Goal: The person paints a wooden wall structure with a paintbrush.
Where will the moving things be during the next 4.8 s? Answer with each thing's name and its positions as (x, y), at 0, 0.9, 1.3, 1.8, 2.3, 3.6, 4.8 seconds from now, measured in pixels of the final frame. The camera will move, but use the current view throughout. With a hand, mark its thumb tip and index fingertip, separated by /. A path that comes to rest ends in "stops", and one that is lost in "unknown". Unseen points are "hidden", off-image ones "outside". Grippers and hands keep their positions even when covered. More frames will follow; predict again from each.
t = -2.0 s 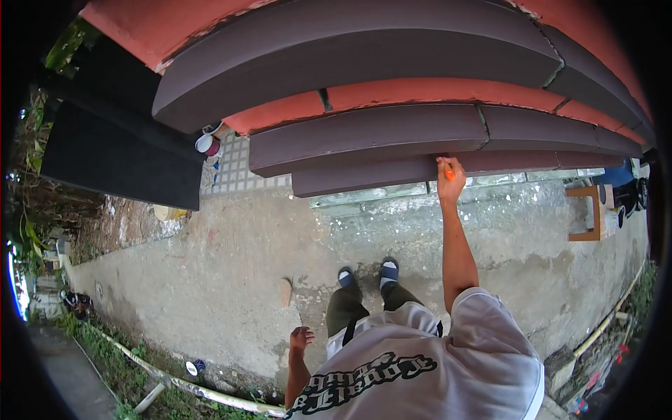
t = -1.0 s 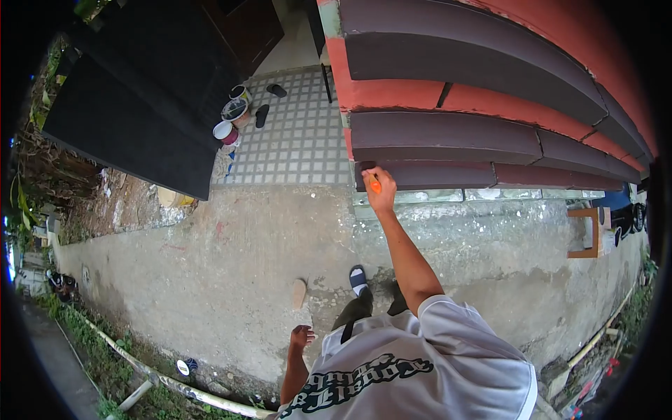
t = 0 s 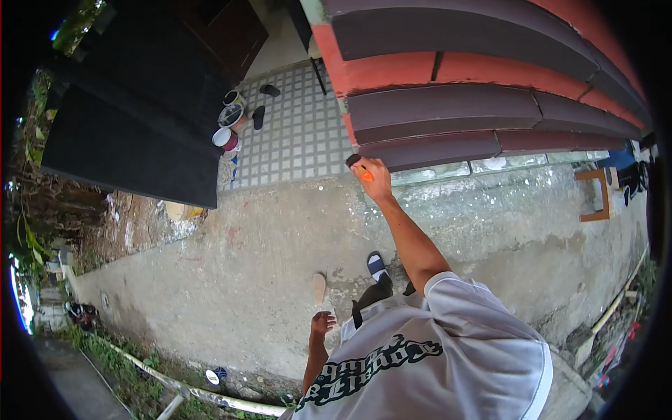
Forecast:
paintbrush with orange-tipped handle: (360, 169) (469, 138) (438, 139) (449, 144) (501, 135) (495, 145) (501, 137)
left hand: (326, 312)/(331, 312) (342, 303)/(347, 304) (362, 296)/(366, 296) (383, 292)/(386, 292) (389, 292)/(391, 291) (388, 293)/(390, 293) (361, 292)/(365, 292)
right hand: (354, 168)/(359, 166) (468, 140)/(472, 136) (436, 135)/(436, 140) (448, 146)/(449, 140) (498, 136)/(500, 133) (490, 146)/(492, 143) (495, 136)/(497, 134)

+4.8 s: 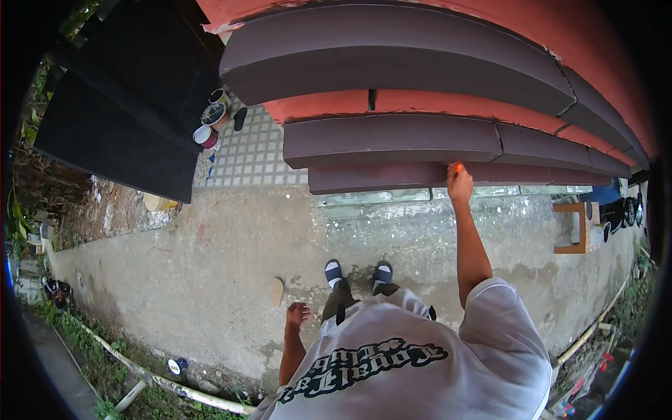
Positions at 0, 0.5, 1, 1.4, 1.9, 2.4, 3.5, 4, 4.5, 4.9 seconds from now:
paintbrush with orange-tipped handle: (457, 168) (407, 183) (349, 184) (389, 169) (321, 171) (335, 171) (368, 175) (372, 183) (332, 192) (440, 173)
left hand: (301, 303)/(306, 303) (288, 291)/(292, 292) (279, 295)/(283, 298) (272, 293)/(277, 294) (271, 305)/(275, 307) (267, 309)/(273, 310) (269, 310)/(275, 311) (268, 302)/(273, 303) (280, 299)/(285, 300) (297, 301)/(301, 301)
right hand: (450, 167)/(453, 164) (397, 178)/(397, 181) (340, 182)/(343, 182) (384, 168)/(388, 165) (311, 168)/(314, 168) (327, 170)/(332, 169) (361, 176)/(364, 173) (361, 179)/(363, 182) (331, 191)/(331, 189) (433, 173)/(435, 171)

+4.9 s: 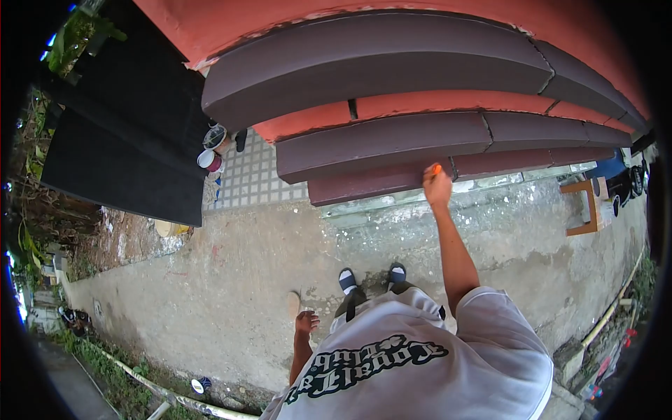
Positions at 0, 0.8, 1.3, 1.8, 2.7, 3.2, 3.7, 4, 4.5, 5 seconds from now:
paintbrush with orange-tipped handle: (435, 170) (452, 160) (410, 170) (436, 172) (404, 165) (331, 178) (343, 177) (399, 170) (301, 198) (412, 175)
left hand: (310, 311)/(314, 311) (332, 303)/(336, 303) (338, 300)/(341, 300) (340, 307)/(344, 307) (324, 318)/(329, 318) (287, 319)/(293, 318) (275, 317)/(281, 317) (275, 313)/(281, 313) (273, 310)/(279, 310) (279, 311)/(285, 312)
right hand: (427, 171)/(429, 169) (446, 159)/(449, 163) (403, 171)/(402, 170) (433, 175)/(435, 168) (403, 164)/(408, 165) (327, 178)/(333, 179) (332, 177)/(334, 177) (392, 172)/(397, 166) (296, 197)/(299, 196) (405, 177)/(407, 174)

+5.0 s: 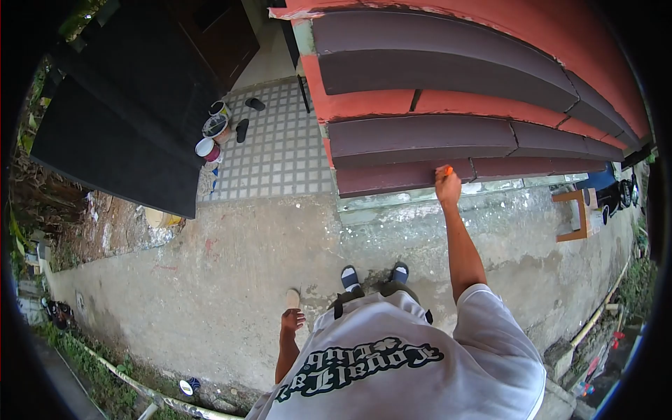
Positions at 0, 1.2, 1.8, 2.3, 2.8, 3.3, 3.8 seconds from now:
paintbrush with orange-tipped handle: (445, 171) (437, 170) (491, 169) (424, 170) (449, 161) (448, 161) (459, 164)
left hand: (294, 308)/(300, 310) (348, 323)/(351, 323) (347, 316)/(350, 315) (342, 307)/(345, 306) (349, 303)/(352, 304) stops
right hand: (438, 172)/(440, 170) (436, 174)/(440, 166) (484, 169)/(485, 168) (414, 173)/(415, 169) (450, 164)/(453, 166) (441, 159)/(442, 160) (460, 166)/(462, 161)

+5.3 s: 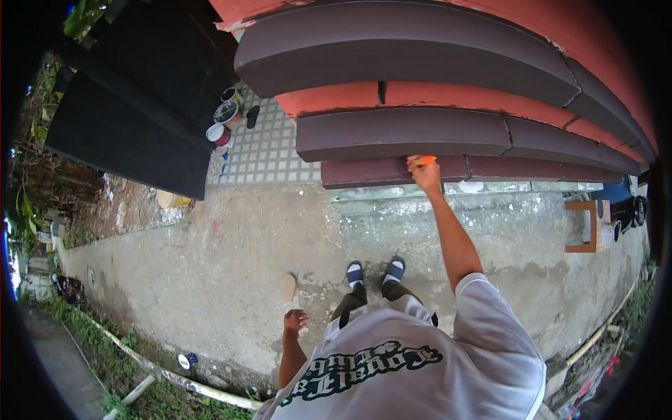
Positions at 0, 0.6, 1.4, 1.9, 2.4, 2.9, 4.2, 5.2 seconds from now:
paintbrush with orange-tipped handle: (421, 161) (474, 163) (334, 178) (418, 174) (496, 190) (483, 234) (462, 238) (444, 209)
left hand: (298, 309)/(302, 310) (307, 308)/(311, 309) (303, 311)/(309, 311) (310, 310)/(314, 311) (315, 293)/(319, 294) (318, 329)/(322, 329) (388, 307)/(389, 309) (389, 308)/(390, 310)
right hand: (410, 162)/(410, 159) (470, 164)/(471, 160) (328, 178)/(329, 175) (406, 171)/(407, 170) (493, 184)/(494, 182) (484, 232)/(484, 226) (459, 235)/(463, 226) (441, 201)/(447, 197)

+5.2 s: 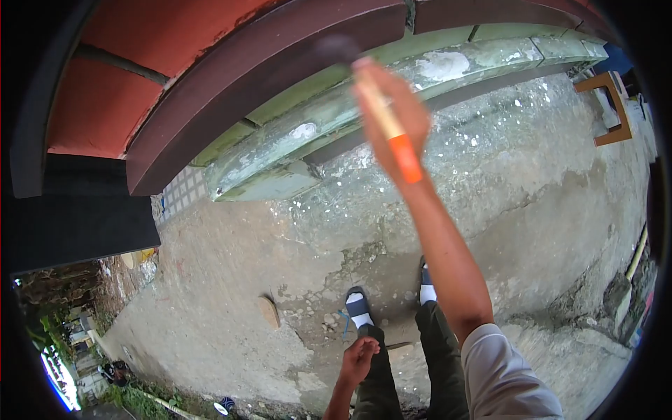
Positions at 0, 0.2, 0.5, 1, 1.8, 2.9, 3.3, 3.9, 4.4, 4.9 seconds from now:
paintbrush with orange-tipped handle: (378, 108) (367, 98) (417, 95) (402, 98) (337, 133) (271, 179) (308, 132) (245, 161) (251, 157) (213, 183)
left hand: (372, 344)/(376, 344) (378, 344)/(381, 344) (389, 334)/(388, 333) (378, 339)/(376, 339) (402, 329)/(402, 330) (394, 334)/(394, 333) (372, 339)/(372, 338) (345, 349)/(347, 349) (331, 357)/(335, 357) (323, 361)/(326, 360)
right hand: (361, 91)/(366, 69) (347, 71)/(357, 50) (391, 71)/(398, 51) (382, 74)/(384, 52) (317, 121)/(316, 101) (265, 162)/(258, 147) (284, 113)/(293, 89) (226, 146)/(228, 127) (228, 142)/(235, 123) (194, 169)/(197, 149)

